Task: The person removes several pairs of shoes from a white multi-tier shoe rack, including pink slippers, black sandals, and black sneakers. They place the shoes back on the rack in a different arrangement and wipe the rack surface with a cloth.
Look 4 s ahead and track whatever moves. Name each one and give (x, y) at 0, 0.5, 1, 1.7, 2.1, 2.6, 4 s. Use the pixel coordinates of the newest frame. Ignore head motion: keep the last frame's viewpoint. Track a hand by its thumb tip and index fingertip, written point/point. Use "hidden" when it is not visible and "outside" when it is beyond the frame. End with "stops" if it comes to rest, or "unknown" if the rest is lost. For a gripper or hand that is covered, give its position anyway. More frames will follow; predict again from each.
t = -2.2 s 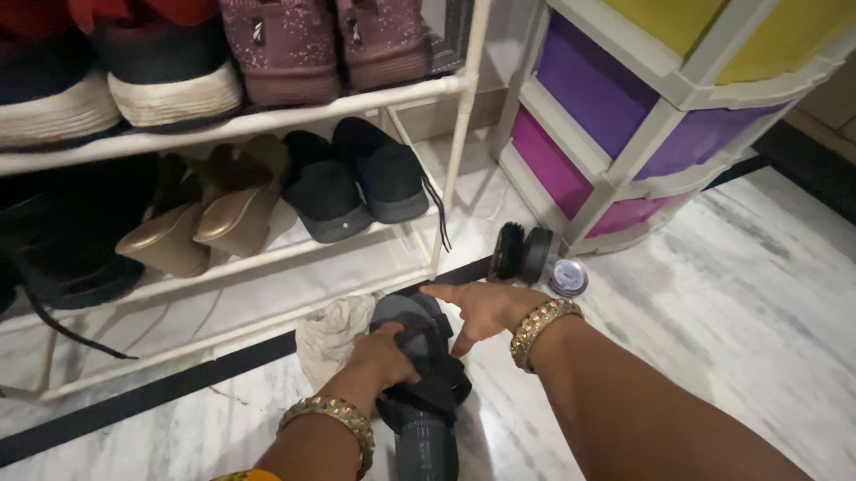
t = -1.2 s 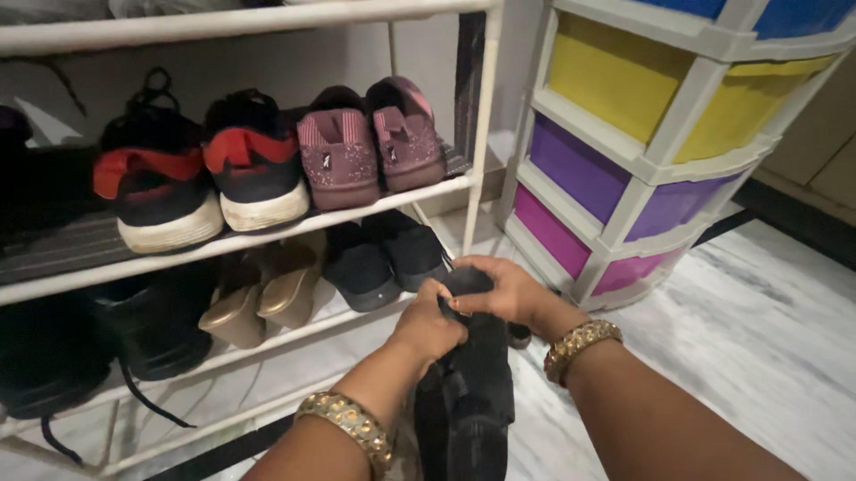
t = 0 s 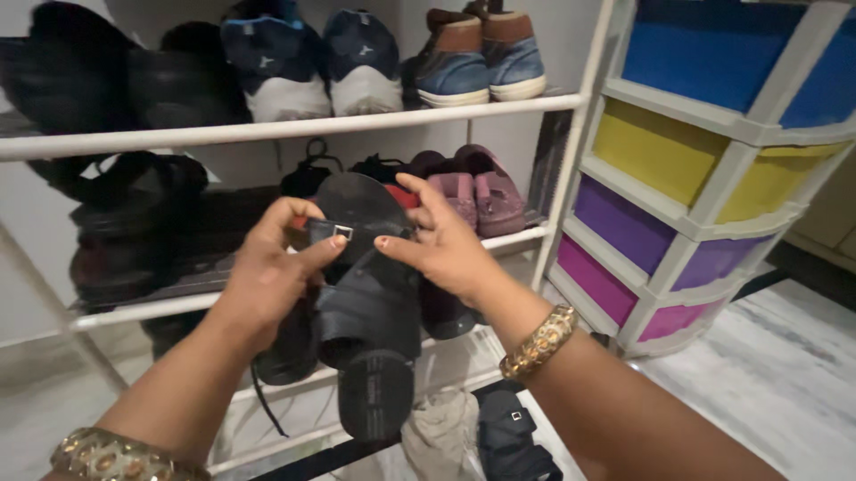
black buckled sandal (first): (368, 303) (277, 296) (253, 320) (236, 293) (228, 273) (223, 248) (229, 222)
red and black sneaker (left of pair): (310, 184) (310, 184) (310, 184) (310, 184) (310, 184) (310, 184) (296, 224)
left hand: (345, 245)/(327, 223) (222, 234)/(203, 219) (182, 255)/(173, 233) (176, 263)/(161, 219) (193, 268)/(150, 213) (225, 323)/(156, 205) (258, 279)/(216, 239)
right hand: (384, 245)/(398, 178) (276, 310)/(302, 201) (249, 359)/(234, 275) (218, 266)/(243, 239) (219, 242)/(248, 226) (233, 209)/(257, 197) (275, 228)/(267, 197)

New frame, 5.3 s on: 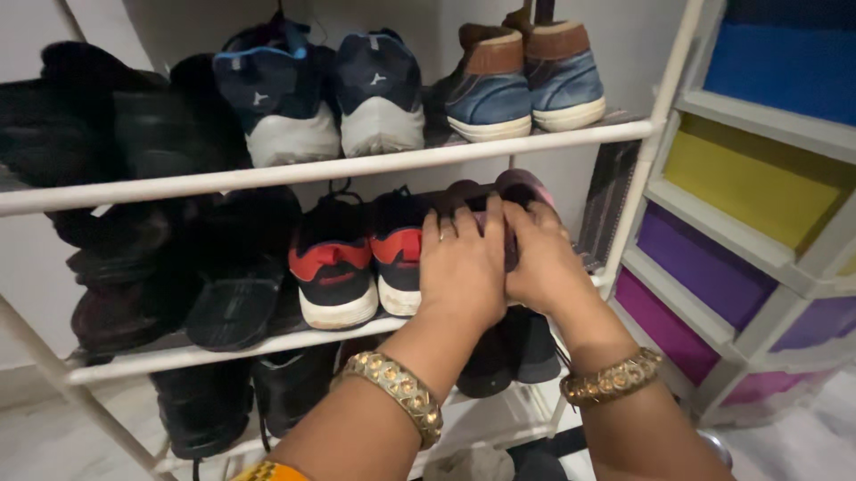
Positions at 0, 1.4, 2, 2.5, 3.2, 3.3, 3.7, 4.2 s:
pink slip-on shoe (left of pair): (477, 220) (494, 232) (493, 247) stops
pink slip-on shoe (right of pair): (532, 211) (539, 218) (539, 219) (554, 229) stops
left hand: (491, 283)/(485, 198) (529, 279)/(513, 213) (446, 268)/(434, 194) (379, 299)/(342, 227) (374, 311)/(334, 234) (374, 314)/(331, 235) (370, 311)/(314, 238) (371, 297)/(317, 243)
right hand: (486, 268)/(500, 198) (548, 270)/(555, 199) (526, 240)/(528, 186) (448, 257)/(456, 192) (393, 321)/(392, 227) (393, 317)/(412, 217) (385, 315)/(432, 218) (378, 311)/(432, 229)

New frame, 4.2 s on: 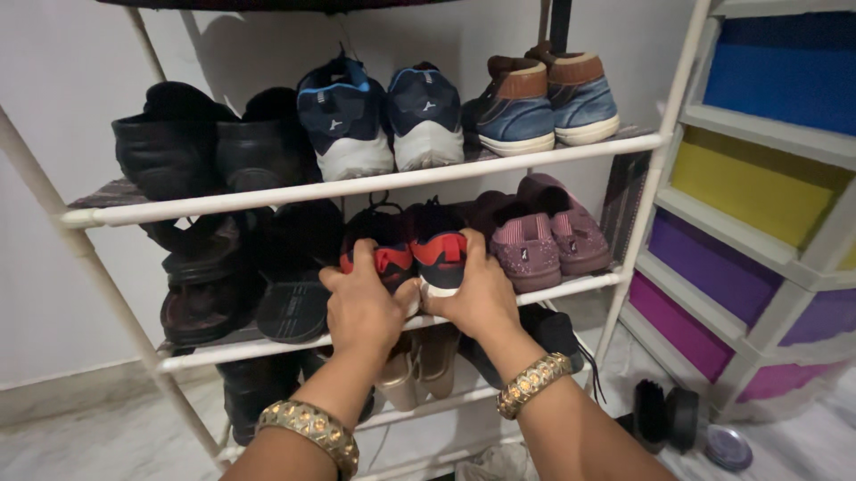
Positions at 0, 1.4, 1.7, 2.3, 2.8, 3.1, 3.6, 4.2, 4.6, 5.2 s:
black buckled sandal (first): (297, 277) (313, 256) (306, 261) (306, 264) (311, 260) (312, 259) (301, 263) (300, 266) (309, 287) (309, 287)
red and black sneaker (left of pair): (379, 259) (398, 260) stops
red and black sneaker (right of pair): (440, 251) (457, 249) (467, 250) stops
left hand: (416, 287)/(369, 242) (350, 308)/(319, 241) (349, 326)/(313, 255) (309, 319)/(304, 270) (337, 300)/(330, 244) (340, 318)/(323, 244) (338, 313)/(318, 252) (360, 298)/(347, 248) (454, 319)/(455, 309) (571, 475)/(568, 419)
right hand: (420, 301)/(466, 229) (430, 288)/(454, 205) (401, 297)/(413, 220) (354, 337)/(315, 295) (348, 323)/(344, 275) (351, 329)/(339, 292) (353, 314)/(342, 275) (374, 320)/(351, 273) (491, 322)/(468, 301) (617, 457)/(594, 423)

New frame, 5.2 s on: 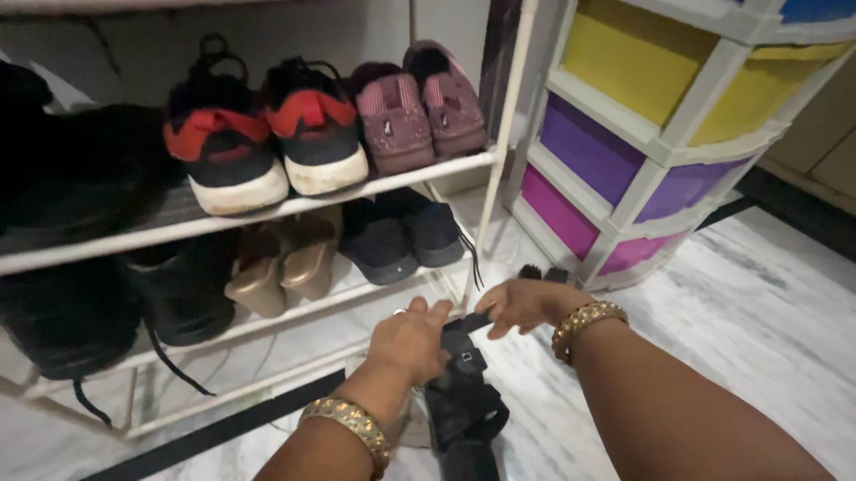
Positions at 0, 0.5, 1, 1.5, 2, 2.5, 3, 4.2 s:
black buckled sandal (second): (461, 405) (478, 411) (483, 414) (477, 395) (456, 404) (444, 335) (390, 295) outside
left hand: (443, 361)/(445, 310) (479, 400)/(464, 349) (488, 418)/(471, 373) (485, 421)/(466, 381) (441, 380)/(436, 361) (420, 313)/(431, 298) (381, 268)/(393, 253) (43, 201)/(90, 184)
right hand: (491, 339)/(476, 311) (539, 408)/(500, 385) (517, 428)/(480, 413) (508, 410)/(489, 394) (486, 409)/(456, 373) (460, 310)/(441, 284) (410, 209)/(393, 191) outside

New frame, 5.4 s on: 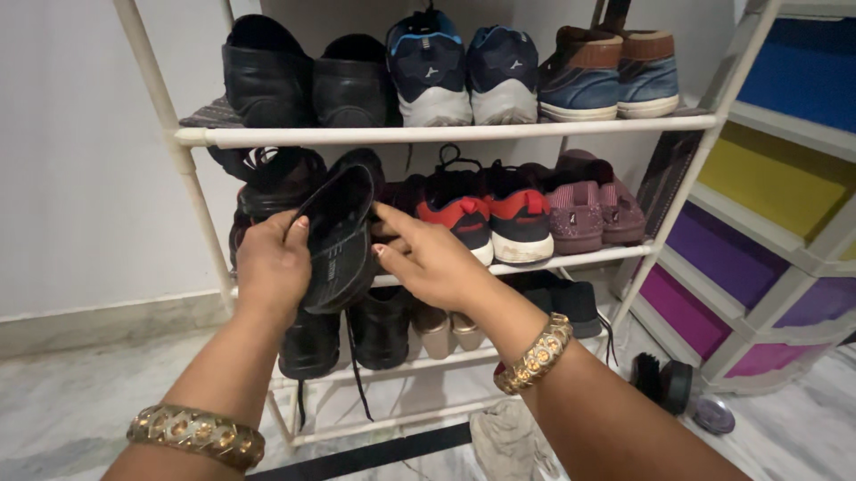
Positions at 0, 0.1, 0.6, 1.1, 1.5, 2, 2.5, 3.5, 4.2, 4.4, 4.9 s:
black buckled sandal (second): (340, 234) (340, 233) (384, 212) (389, 210) (388, 212) (384, 210) (376, 208) (379, 197) (380, 201) (377, 200) (372, 195)
left hand: (304, 220)/(304, 213) (305, 217)/(304, 209) (380, 233)/(350, 181) (409, 269)/(385, 218) (384, 251)/(364, 215) (375, 264)/(358, 211) (367, 280)/(352, 209) (366, 249)/(332, 177) (371, 252)/(342, 188) (378, 254)/(341, 191) (383, 252)/(349, 199)
right hand: (380, 253)/(372, 200) (378, 247)/(369, 200) (391, 238)/(388, 209) (401, 240)/(406, 202) (394, 250)/(395, 208) (375, 254)/(380, 215) (343, 264)/(377, 194) (345, 233)/(370, 206) (362, 221)/(391, 210) (357, 219)/(387, 205) (361, 220)/(373, 185)

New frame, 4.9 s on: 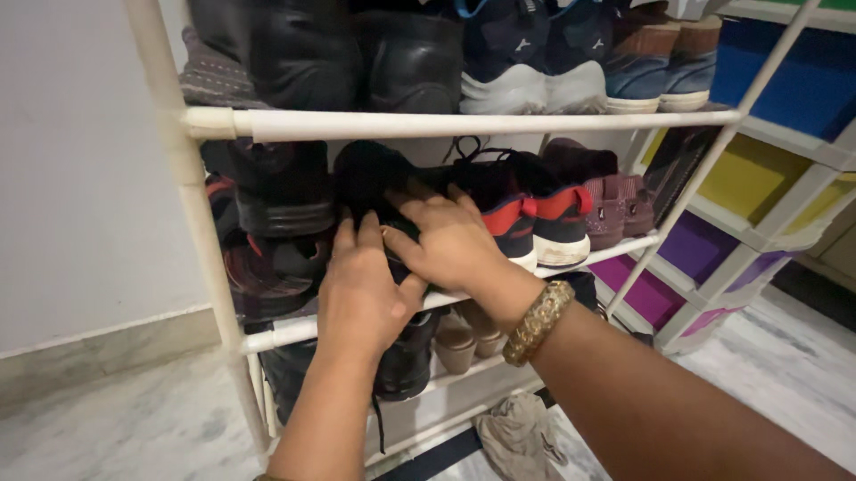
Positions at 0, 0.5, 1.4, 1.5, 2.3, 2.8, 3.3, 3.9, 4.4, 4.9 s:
black buckled sandal (second): (384, 200) (394, 202) (393, 225) stops
off-white cloth: (520, 438) (520, 438) (520, 438) (520, 438) (520, 438) (520, 438) (517, 450) (516, 451) (505, 468) (514, 425)
left hand: (420, 273)/(367, 209) (431, 293)/(379, 201) (523, 320)/(542, 233) (538, 329)/(559, 245) (570, 428)/(565, 359) outside/(524, 414) outside/(511, 419) outside/(484, 444) (517, 480)/(468, 426) (529, 431)/(478, 385)
right hand: (386, 235)/(391, 190) (409, 238)/(413, 206) (538, 303)/(527, 289) (560, 315)/(543, 300) (597, 352)/(588, 345) (556, 419)/(524, 379) (528, 437)/(507, 390) (505, 434)/(492, 417) (481, 426)/(484, 426) (525, 359)/(523, 364)

